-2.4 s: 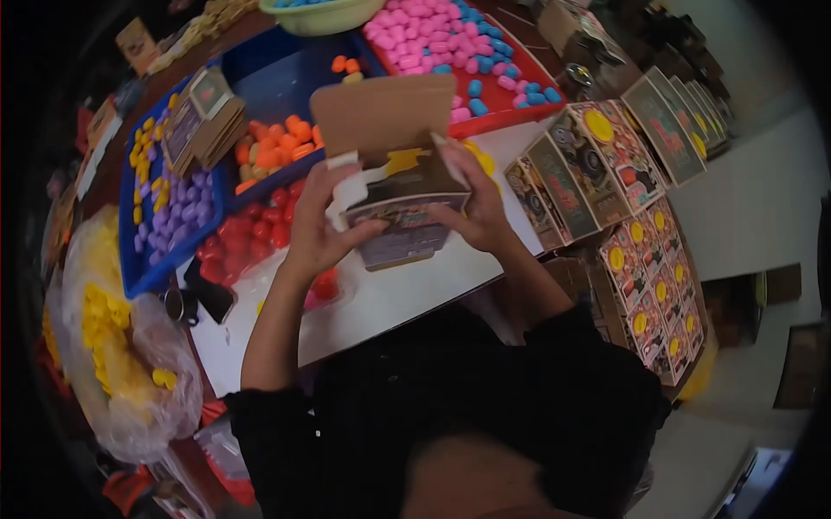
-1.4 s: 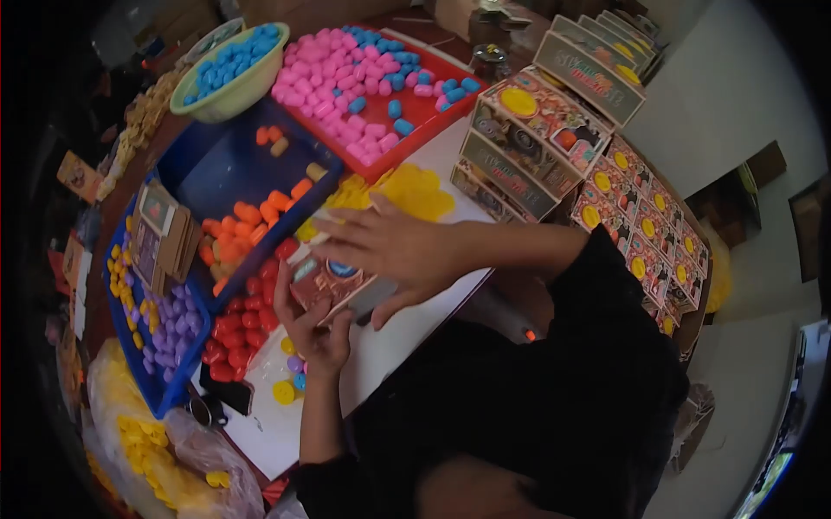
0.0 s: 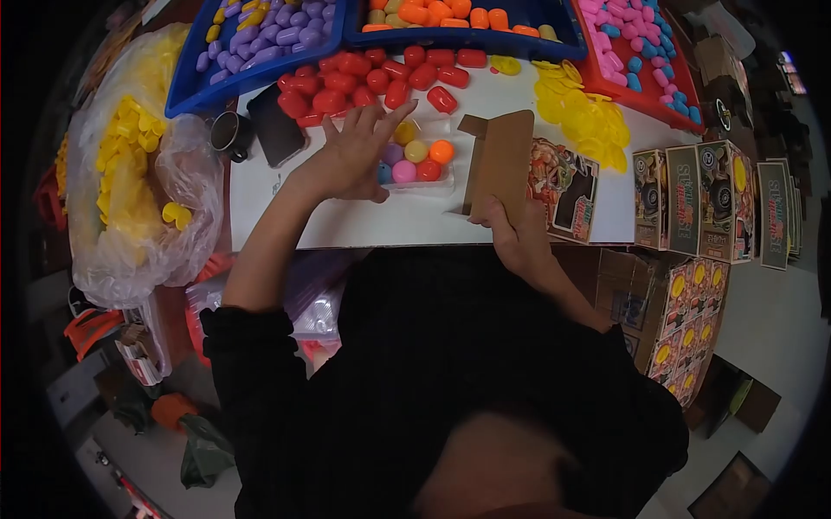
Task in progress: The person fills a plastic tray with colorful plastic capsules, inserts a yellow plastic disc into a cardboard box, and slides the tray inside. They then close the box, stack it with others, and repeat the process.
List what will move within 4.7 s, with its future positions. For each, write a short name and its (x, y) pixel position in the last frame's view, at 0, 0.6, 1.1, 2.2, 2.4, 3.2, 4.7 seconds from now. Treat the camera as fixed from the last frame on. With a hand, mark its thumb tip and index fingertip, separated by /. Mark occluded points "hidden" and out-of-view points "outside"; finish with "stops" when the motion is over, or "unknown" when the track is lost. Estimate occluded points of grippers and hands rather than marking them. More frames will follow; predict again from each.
printed cardboard toy box: (535, 182) (471, 174) (472, 171) (469, 159) (466, 159) (466, 160) (515, 147)
clear plastic tray of capsules: (409, 156) (367, 177) (369, 182) hidden hidden hidden hidden
yellow plastic disc: hidden hidden hidden hidden (516, 131) (455, 180) hidden
left hand: (372, 198)/(408, 103) (382, 213)/(375, 113) (354, 198)/(360, 195) (433, 218)/(441, 171) (439, 214)/(448, 166) (440, 195)/(426, 161) (475, 139)/(489, 91)
right hand: (488, 201)/(484, 210) (407, 209)/(406, 201) (403, 209)/(403, 201) (554, 108)/(558, 104) (525, 132)/(531, 118) (471, 197)/(466, 175) (565, 155)/(574, 106)

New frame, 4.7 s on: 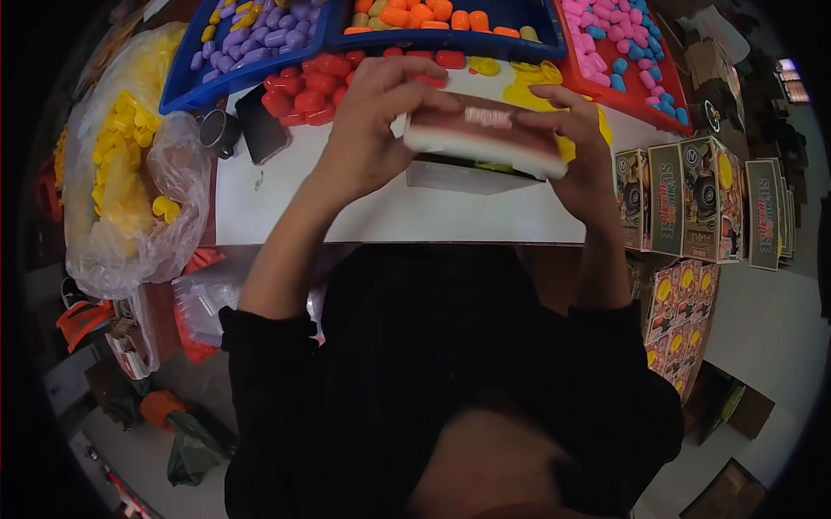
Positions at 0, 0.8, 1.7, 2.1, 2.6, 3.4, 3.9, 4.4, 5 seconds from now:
printed cardboard toy box: (483, 143) (455, 139) (759, 203) (746, 203) stops
yellow plastic cylinder: hidden hidden hidden hidden hidden hidden (328, 210) (347, 203) (354, 200)
left hand: (435, 133)/(447, 85) (437, 179)/(443, 159) (216, 304)/(195, 297) (224, 334)/(208, 322) (193, 342)/(192, 345) (175, 202)/(161, 193) (331, 216)/(338, 194) (344, 211)/(345, 184) (350, 210)/(353, 187)
right hand: (531, 149)/(541, 100) (488, 189)/(495, 111) (748, 240)/(786, 256) (750, 283)/(777, 289) (665, 196)/(686, 200) (417, 228)/(399, 213) (406, 232)/(398, 211) (221, 41)/(237, 10) (233, 18)/(234, 11)

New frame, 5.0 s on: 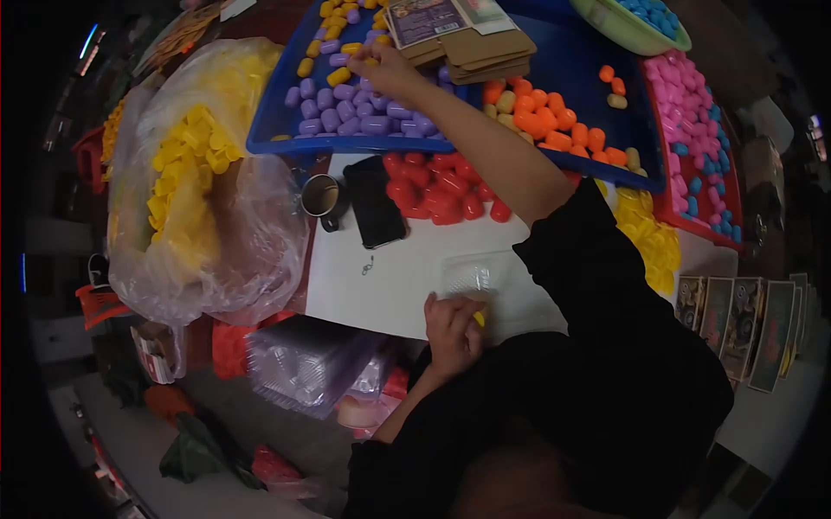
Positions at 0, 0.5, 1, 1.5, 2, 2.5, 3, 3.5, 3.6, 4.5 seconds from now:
purple capsule: hidden (587, 154) (576, 205) (562, 255) (547, 301) stops
yellow capsule: hidden (570, 134) (549, 227) (521, 309) (525, 301) stops
orange capsule: hidden hidden hidden hidden hidden (573, 119) (601, 108) (587, 182) (581, 230) (578, 317)
tan capsule: hidden hidden hidden hidden hidden hidden (555, 127) (521, 177) (501, 215) hidden
pink capsule: hidden hidden hidden hidden hidden hidden hidden (648, 260) (616, 285) (586, 303)
blue capsule: hidden hidden hidden hidden hidden (699, 183) (680, 150) (656, 257) (627, 281) (593, 295)
left hand: (470, 322)/(480, 305) (470, 320)/(478, 305) (469, 321)/(478, 306) (472, 308)/(480, 294) (525, 149)/(530, 121) (539, 122)/(537, 96) (556, 103)/(556, 98) (530, 155)/(529, 141) (528, 208)/(512, 181) (525, 291)/(514, 265)
right hand: (356, 70)/(354, 60) (575, 110)/(555, 111) (510, 220)/(490, 206) (526, 313)/(501, 300) (647, 252)/(614, 229) (692, 182)/(701, 173) (665, 155)/(673, 155) (633, 244)/(631, 220) (594, 278)/(594, 254) (562, 287)/(571, 263)

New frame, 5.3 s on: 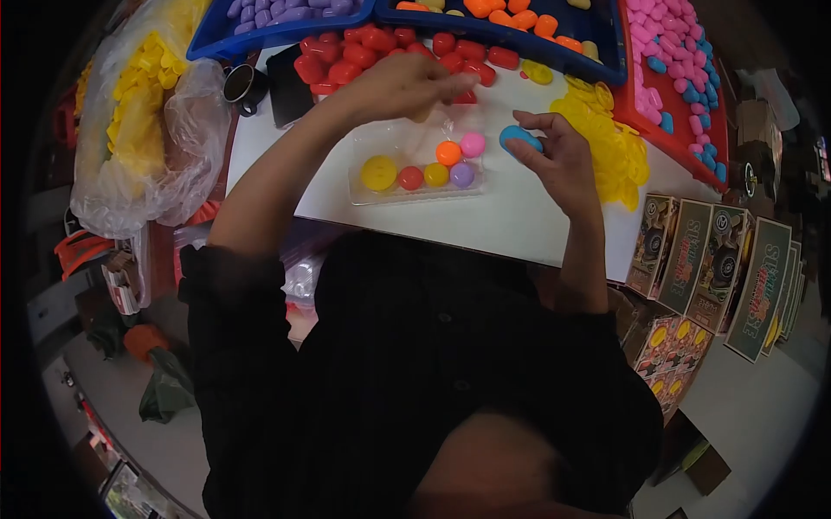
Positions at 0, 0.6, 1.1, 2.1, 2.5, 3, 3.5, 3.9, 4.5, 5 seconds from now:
clear plastic tray: (415, 158) (415, 158) (414, 163) (383, 154) stops
tan capsule: (419, 112) (425, 90) (430, 131) (398, 135) (398, 135) (398, 135) (398, 135) (398, 135) hidden hidden
blue capsule: (519, 140) (414, 157) (389, 157) (389, 157) (389, 157) (389, 157) (389, 157) (389, 157) hidden hidden
printed cardboard toy box: hidden hidden hidden outside (611, 149) (588, 183) (573, 179) (560, 180) (578, 242) (549, 225)
left hand: (468, 87)/(432, 103) (427, 110)/(428, 77) (420, 139)/(429, 122) outside (550, 169)/(583, 84) (545, 244)/(574, 140) (555, 237)/(567, 142) (534, 223)/(538, 198) (488, 181)/(512, 174) (426, 195)/(492, 130)
right hand: (501, 143)/(511, 122) (427, 176)/(433, 145) (440, 213)/(474, 147) (568, 25)/(599, 10) (638, 178)/(674, 150) (580, 252)/(633, 223) (554, 285)/(609, 157) (543, 250)/(601, 153) (613, 292)/(650, 253) (465, 235)/(489, 197)

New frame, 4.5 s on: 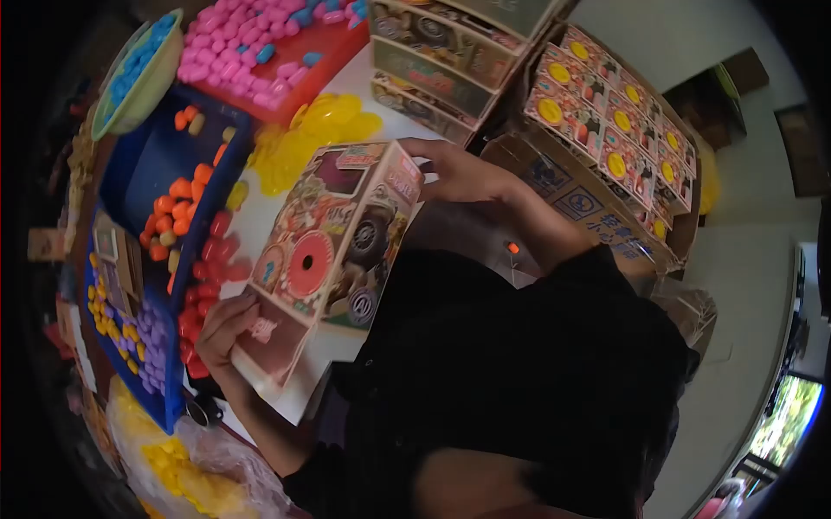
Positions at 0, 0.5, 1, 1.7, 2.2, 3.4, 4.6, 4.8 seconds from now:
clear plastic tray: (252, 361) (252, 361) (263, 354) (262, 378) hidden hidden hidden hidden
orange capsule: (243, 355) (243, 355) (260, 355) (278, 327) (293, 304) hidden hidden hidden
pink capsule: (249, 334) (249, 334) (269, 331) (284, 301) (296, 278) hidden hidden hidden
printed cardboard toy box: (331, 247) (323, 261) (293, 293) (269, 340) (266, 339) (277, 347) (260, 323) (266, 320)
left hand: (254, 324)/(251, 305) (279, 350)/(224, 308) (283, 386)/(227, 334) (264, 397)/(255, 393) (290, 365)/(297, 353) (257, 424)/(245, 417) (297, 336)/(247, 317) (292, 330)/(265, 317)
right hand: (407, 205)/(374, 150) (324, 326)/(297, 299) (300, 329)/(304, 330) (285, 379)/(285, 376) (294, 388)/(277, 376) (262, 181)/(260, 170) (299, 317)/(276, 308) (306, 313)/(287, 304)

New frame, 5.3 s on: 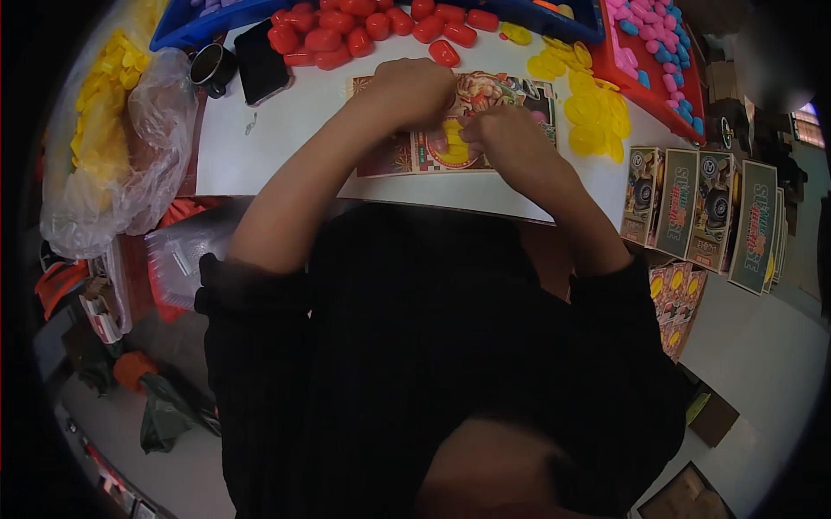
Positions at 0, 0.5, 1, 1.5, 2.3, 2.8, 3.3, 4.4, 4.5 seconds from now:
printed cardboard toy box: (457, 125) (448, 119) (495, 144) (522, 84) (498, 108) (496, 91) (443, 84) (793, 233) (796, 238)
yellow plastic disc: (453, 140) (454, 139) (517, 155) hidden hidden hidden hidden hidden hidden
left hand: (431, 144)/(432, 111) (380, 115)/(341, 81) (435, 114)/(398, 30) (489, 72)/(496, 25) (510, 150)/(532, 69) (451, 111)/(460, 106) (383, 70)/(388, 52) (209, 275)/(188, 268) (203, 294)/(185, 288)
right hand: (481, 147)/(469, 133) (438, 146)/(447, 108) (470, 195)/(494, 146) (560, 116)/(583, 69) (527, 155)/(549, 73) (550, 169)/(594, 46) (453, 181)/(510, 110) (788, 252)/(809, 262) (809, 268)/(823, 289)

